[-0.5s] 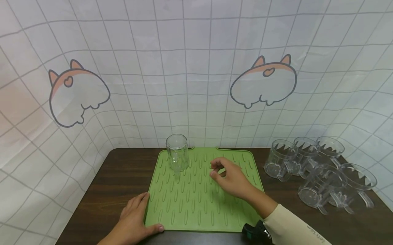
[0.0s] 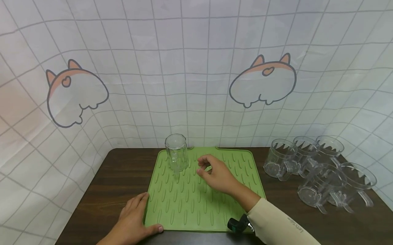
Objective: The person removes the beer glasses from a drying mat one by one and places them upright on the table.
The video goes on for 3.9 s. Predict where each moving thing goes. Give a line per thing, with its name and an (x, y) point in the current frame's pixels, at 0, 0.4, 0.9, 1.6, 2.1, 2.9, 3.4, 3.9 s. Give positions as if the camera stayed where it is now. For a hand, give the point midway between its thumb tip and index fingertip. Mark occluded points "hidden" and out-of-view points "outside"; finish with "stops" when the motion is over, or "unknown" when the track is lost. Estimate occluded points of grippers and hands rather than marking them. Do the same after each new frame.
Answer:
clear beer glass with handle: (177, 152) (177, 152) (177, 152) (177, 152) (176, 152) (183, 157) (196, 164) (207, 170)
right hand: (197, 164) (191, 164) (183, 163) (175, 165) (175, 165) (184, 172) (196, 179) (209, 187)

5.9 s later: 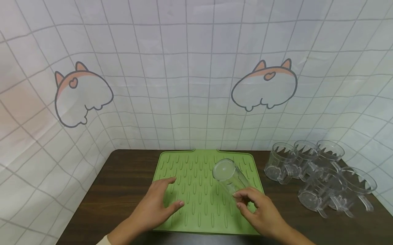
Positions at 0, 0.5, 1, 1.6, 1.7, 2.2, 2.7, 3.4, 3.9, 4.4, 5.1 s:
clear beer glass with handle: (232, 179) (230, 181) (229, 181) (227, 182) (226, 182) (223, 178) (223, 176) (222, 177) (221, 179) (229, 182) (260, 182)
left hand: (180, 187) (192, 185) (205, 177) (212, 173) (211, 174) (208, 177) (207, 180) (209, 186) (211, 189) (212, 188) (196, 191)
right hand: (234, 197) (232, 197) (230, 198) (228, 199) (228, 198) (236, 190) (241, 189) (236, 193) (229, 198) (231, 202) (265, 203)

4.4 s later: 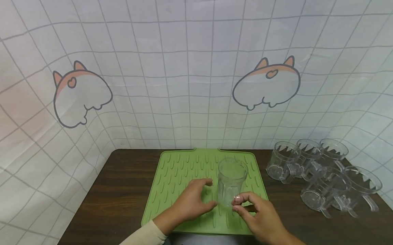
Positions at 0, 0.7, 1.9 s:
clear beer glass with handle: (231, 182) (262, 181) (295, 188)
left hand: (213, 188) (197, 191) (180, 192)
right hand: (232, 203) (267, 203) (302, 209)

